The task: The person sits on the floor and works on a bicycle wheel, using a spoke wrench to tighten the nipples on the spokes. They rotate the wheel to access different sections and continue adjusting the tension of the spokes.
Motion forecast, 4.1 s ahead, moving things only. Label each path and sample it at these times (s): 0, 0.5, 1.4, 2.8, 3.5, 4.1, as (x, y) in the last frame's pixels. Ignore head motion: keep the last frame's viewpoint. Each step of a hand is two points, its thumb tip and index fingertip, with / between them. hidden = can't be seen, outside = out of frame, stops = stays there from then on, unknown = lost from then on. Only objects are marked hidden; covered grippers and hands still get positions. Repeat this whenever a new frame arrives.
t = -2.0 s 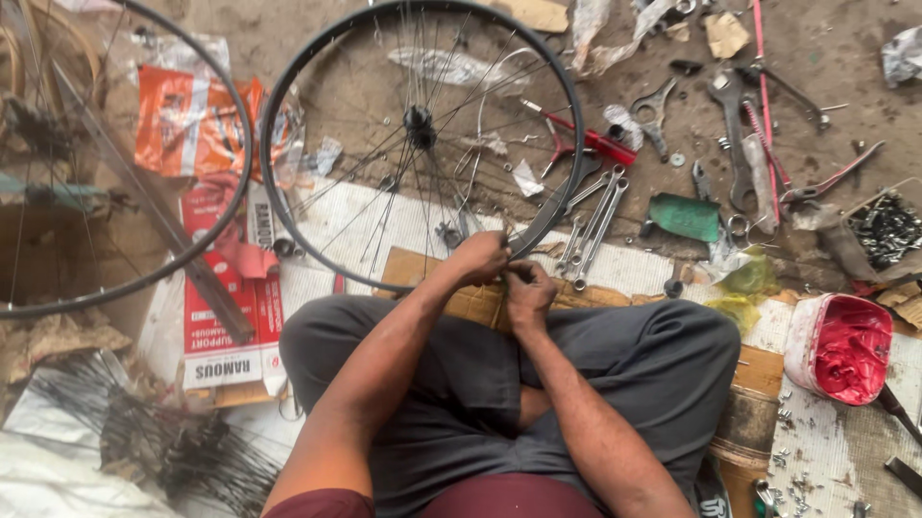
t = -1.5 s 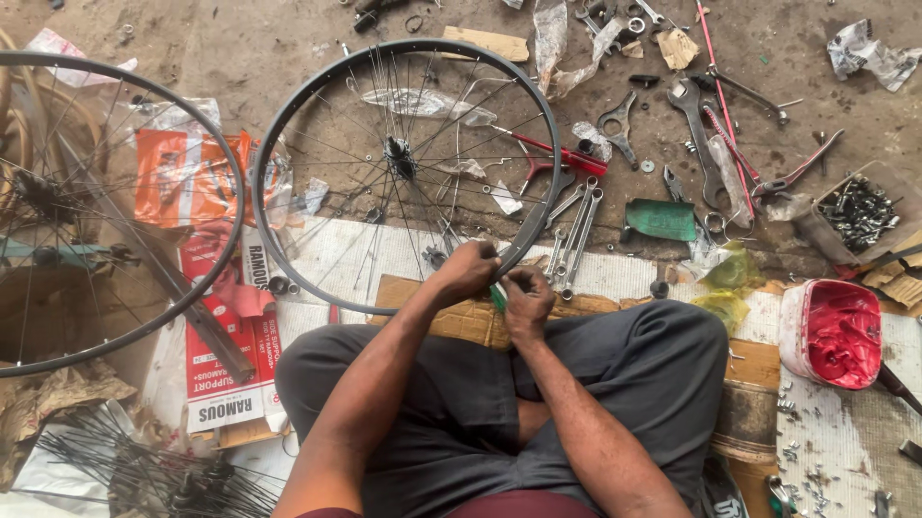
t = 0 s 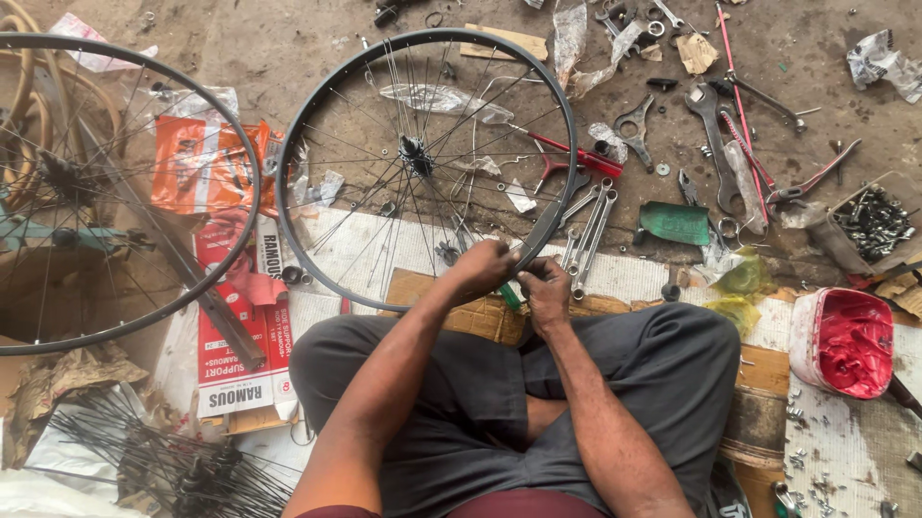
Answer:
bicycle wheel with dark grey rim: (424, 167) (425, 169) (429, 172) (414, 173) (402, 176) (417, 172)
left hand: (517, 254)/(508, 266) (515, 256)/(505, 268) (519, 258)/(514, 267) (435, 176)/(439, 178) (421, 161)/(429, 164) (475, 256)/(464, 254)
right hand: (519, 273)/(524, 268) (519, 273)/(522, 266) (522, 274)/(525, 269) (558, 241)/(557, 240) (533, 249)/(535, 248) (521, 270)/(521, 263)

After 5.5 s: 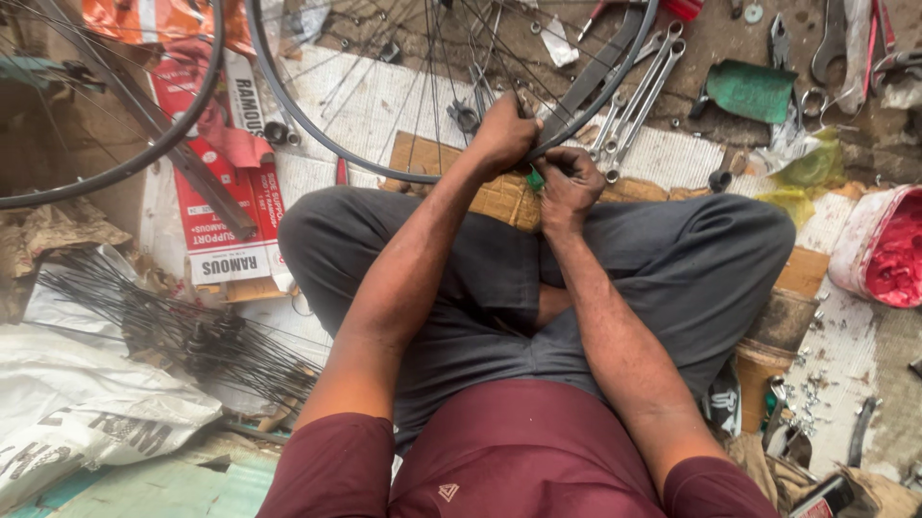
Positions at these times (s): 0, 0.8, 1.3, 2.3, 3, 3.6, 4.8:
bicycle wheel with dark grey rim: (451, 14) outside stops
left hand: (542, 119)/(528, 118) (548, 123)/(534, 119) (548, 128)/(531, 124) (550, 120)/(533, 118) (558, 128)/(542, 139) (566, 127)/(551, 134) (547, 138)/(535, 151)
right hand: (537, 159)/(548, 156) (547, 161)/(556, 153) (546, 163)/(550, 155) (548, 159)/(551, 152) (555, 156)/(559, 147) (562, 151)/(569, 142) (615, 152)/(613, 137)

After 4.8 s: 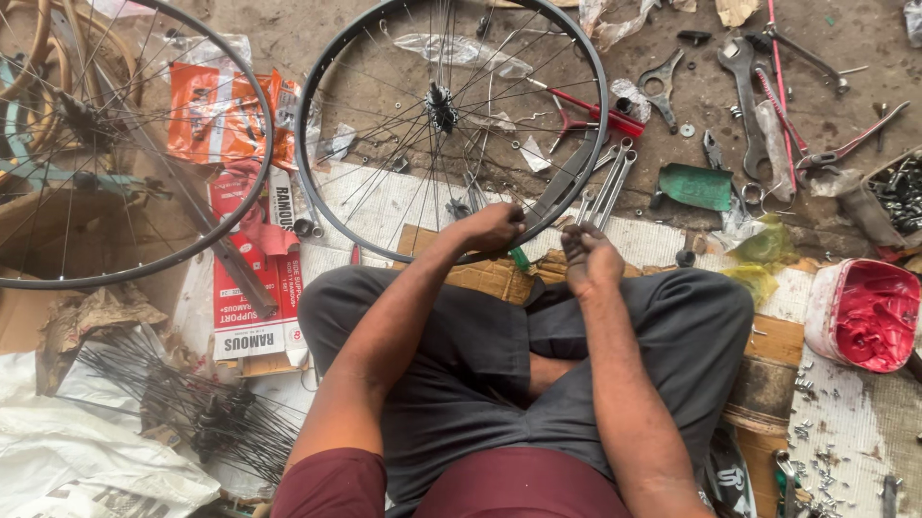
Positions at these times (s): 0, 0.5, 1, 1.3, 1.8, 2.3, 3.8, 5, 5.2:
bicycle wheel with dark grey rim: (449, 119) (446, 130) (440, 137) (430, 144) (435, 160) (442, 154) (434, 131) stops
left hand: (527, 221)/(519, 233) (507, 232)/(495, 245) (495, 224)/(490, 220) (512, 210)/(507, 212) (522, 220)/(519, 224) (525, 219)/(523, 225) stops
right hand: (588, 233)/(585, 221) (600, 220)/(598, 215) (555, 225)/(558, 219) (533, 242)/(531, 234) (526, 239)/(534, 235) (529, 238)/(535, 235) stops

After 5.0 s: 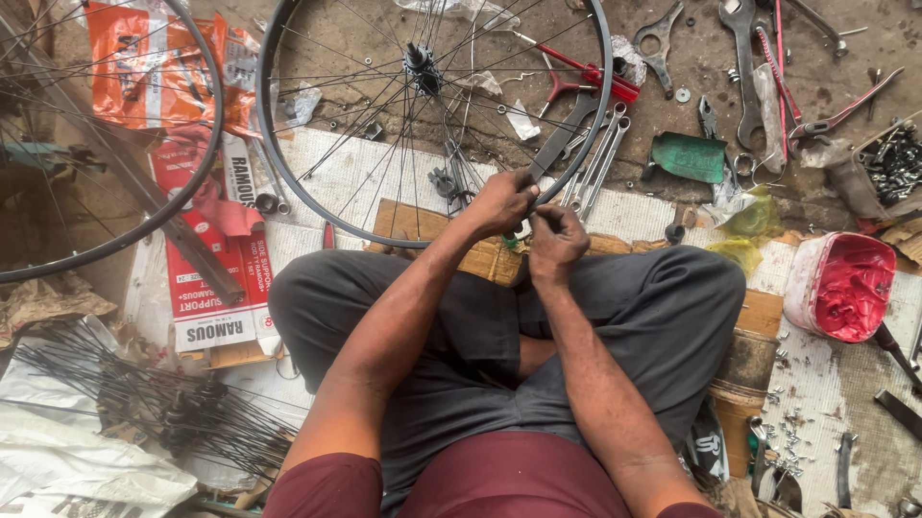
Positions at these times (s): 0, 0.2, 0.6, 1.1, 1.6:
right hand: (536, 212)/(539, 209) (541, 209)/(545, 206) (538, 208)/(546, 203) (541, 208)/(544, 200) (554, 204)/(557, 197)

